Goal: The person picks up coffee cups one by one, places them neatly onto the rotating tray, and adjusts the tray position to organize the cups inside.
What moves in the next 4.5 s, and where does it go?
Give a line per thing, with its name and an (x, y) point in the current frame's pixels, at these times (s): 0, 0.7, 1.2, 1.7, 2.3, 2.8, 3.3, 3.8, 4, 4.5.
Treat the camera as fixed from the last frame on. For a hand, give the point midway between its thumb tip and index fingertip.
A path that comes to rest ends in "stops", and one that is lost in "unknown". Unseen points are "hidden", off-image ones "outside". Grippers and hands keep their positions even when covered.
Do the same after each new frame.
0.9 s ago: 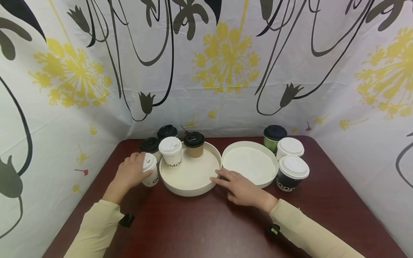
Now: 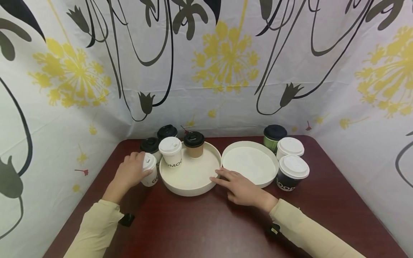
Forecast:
white cup with white lid: (149, 170) (148, 167) (150, 164) (151, 161) (153, 158) (160, 159) (166, 160) (169, 162) (170, 163) (172, 166)
left hand: (151, 162) (150, 159) (152, 156) (153, 153) (157, 151) (164, 151) (170, 152) (173, 154) (174, 154) (176, 157)

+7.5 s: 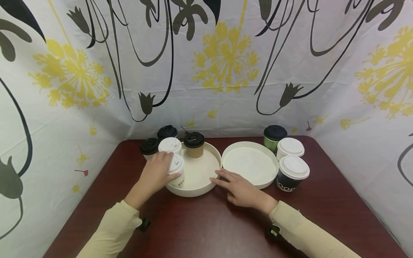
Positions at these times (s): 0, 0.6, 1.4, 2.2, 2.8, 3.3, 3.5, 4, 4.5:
left hand: (179, 164) (185, 165) (212, 202) (213, 201) (209, 202) (206, 202) (209, 200) stops

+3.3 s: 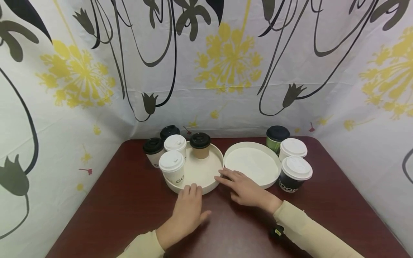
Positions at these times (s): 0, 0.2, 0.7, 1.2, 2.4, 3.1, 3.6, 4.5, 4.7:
white cup with white lid: (173, 168) (173, 168) (172, 166) (172, 166) (170, 161) (171, 159) stops
white cup with white lid: (176, 147) (176, 147) (178, 146) (178, 146) (182, 145) (185, 144) stops
brown-sleeved cup with black lid: (201, 146) (201, 146) (202, 146) (203, 147) (205, 148) (207, 150) stops
left hand: (209, 202) (211, 200) (213, 198) (210, 198) (208, 197) (203, 197) (195, 185) (159, 144) (160, 145)

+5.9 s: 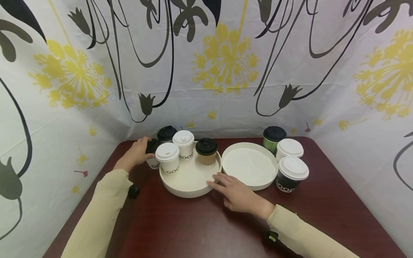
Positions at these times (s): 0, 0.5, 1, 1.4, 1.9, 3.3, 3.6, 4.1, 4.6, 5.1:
white cup with black lid: (153, 153) (151, 154) (145, 155) (143, 156) (144, 158) (163, 171) (168, 171) (174, 168) (178, 170) (180, 172)
left hand: (156, 147) (152, 147) (146, 146) (144, 147) (146, 148) (167, 161) (171, 161) (176, 160) (180, 162) (183, 164)

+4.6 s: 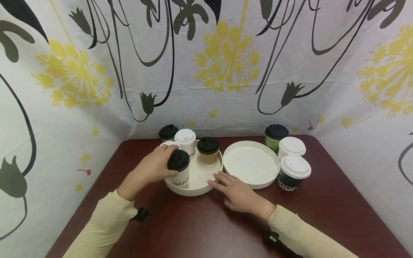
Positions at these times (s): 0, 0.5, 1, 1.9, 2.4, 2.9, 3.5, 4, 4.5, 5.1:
left hand: (181, 160) (184, 163) (185, 163) (185, 165) (185, 166) (185, 167) (185, 167) (192, 167) (213, 201) (208, 200)

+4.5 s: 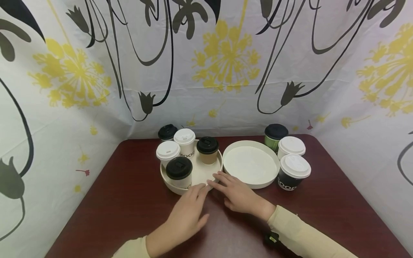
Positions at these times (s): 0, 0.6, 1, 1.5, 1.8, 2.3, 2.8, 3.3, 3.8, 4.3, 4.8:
white cup with white lid: (168, 156) (168, 156) (168, 156) (169, 152) (170, 152) (169, 150) (169, 150) (170, 149) (171, 149) stops
white cup with black lid: (180, 174) (180, 174) (180, 174) (177, 172) (176, 172) (175, 171) (175, 171) (174, 170) (173, 170) stops
white cup with white lid: (185, 143) (185, 143) (186, 143) (187, 142) (189, 142) (189, 142) (190, 142) (190, 142) (192, 142) stops
left hand: (212, 201) (208, 201) (207, 198) (204, 196) (203, 197) (204, 197) (207, 195) (206, 197) (203, 199) (199, 199) (197, 199)

